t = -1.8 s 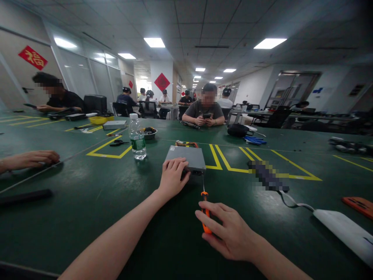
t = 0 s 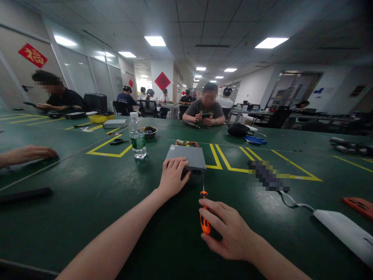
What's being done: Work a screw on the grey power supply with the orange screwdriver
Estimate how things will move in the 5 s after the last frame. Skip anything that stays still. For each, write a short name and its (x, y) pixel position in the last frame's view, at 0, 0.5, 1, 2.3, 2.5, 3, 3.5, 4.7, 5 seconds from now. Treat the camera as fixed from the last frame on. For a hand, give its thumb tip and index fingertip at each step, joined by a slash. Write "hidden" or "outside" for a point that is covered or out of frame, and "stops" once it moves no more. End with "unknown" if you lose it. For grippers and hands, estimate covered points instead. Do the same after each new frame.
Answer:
orange and black screwdriver: (204, 205) (207, 204) (207, 205) (213, 201) (213, 201) (208, 204) (212, 202) (196, 205) (197, 201)
right hand: (205, 233)/(199, 213) (207, 233)/(202, 214) (206, 233)/(206, 216) (220, 218)/(207, 209) (216, 217)/(208, 210) (218, 214)/(205, 208) (209, 201)/(211, 203) (194, 227)/(191, 199) (195, 224)/(189, 205)

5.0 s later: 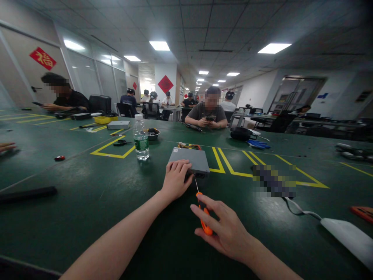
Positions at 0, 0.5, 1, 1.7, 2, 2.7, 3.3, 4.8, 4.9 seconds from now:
right hand: (200, 229)/(193, 208) (200, 236)/(196, 221) (198, 236)/(193, 226) (200, 235)/(197, 225) (203, 235)/(190, 221) (206, 231)/(196, 220) (204, 232)/(197, 220) (208, 224)/(195, 213) (206, 222)/(197, 215)

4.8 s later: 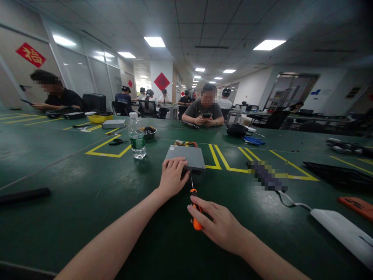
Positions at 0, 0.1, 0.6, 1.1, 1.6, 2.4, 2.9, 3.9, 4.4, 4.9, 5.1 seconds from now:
orange and black screwdriver: (195, 201) (196, 202) (199, 203) (209, 205) (216, 202) (210, 199) (212, 201) (209, 201) (210, 202) (207, 202) (206, 202)
right hand: (202, 219)/(190, 209) (201, 217)/(192, 211) (204, 210)/(195, 205) (208, 209)/(206, 208) (215, 205)/(212, 204) (211, 221)/(204, 203) (211, 221)/(209, 213) (211, 224)/(205, 212) (211, 225)/(203, 211) (210, 228)/(200, 209) (205, 227)/(202, 211)

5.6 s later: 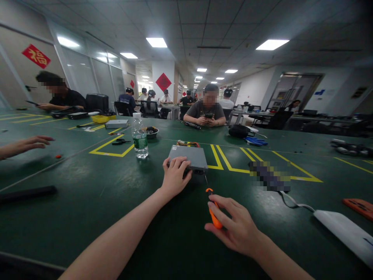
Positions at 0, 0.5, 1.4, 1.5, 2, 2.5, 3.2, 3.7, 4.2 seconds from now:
orange and black screwdriver: (212, 201) (212, 201) (216, 202) (216, 202) (215, 202) (208, 202) (203, 199) (198, 199) (197, 202)
right hand: (210, 224)/(207, 208) (211, 214)/(206, 208) (214, 213)/(214, 210) (215, 211)/(214, 210) (212, 204)/(215, 208) (208, 210)/(208, 207) (203, 209)/(197, 209) (196, 214)/(193, 207) (195, 211)/(194, 210)

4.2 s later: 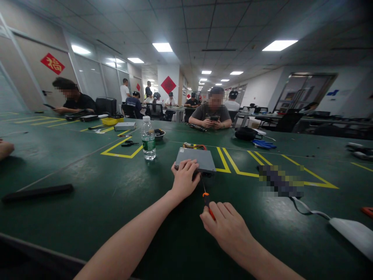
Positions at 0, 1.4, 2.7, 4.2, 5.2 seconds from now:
right hand: (206, 213)/(204, 212) (203, 225)/(199, 210) (207, 221)/(207, 211) (204, 227)/(196, 210) (204, 230)/(195, 211)

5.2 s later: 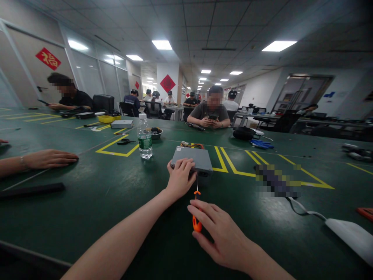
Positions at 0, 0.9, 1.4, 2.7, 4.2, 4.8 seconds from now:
orange and black screwdriver: (197, 204) (200, 204) (198, 204) (205, 200) (200, 204) (200, 205)
right hand: (198, 231)/(189, 212) (201, 231)/(192, 216) (198, 233)/(191, 214) (204, 225)/(201, 209) (199, 233)/(193, 213) (199, 237)/(195, 214)

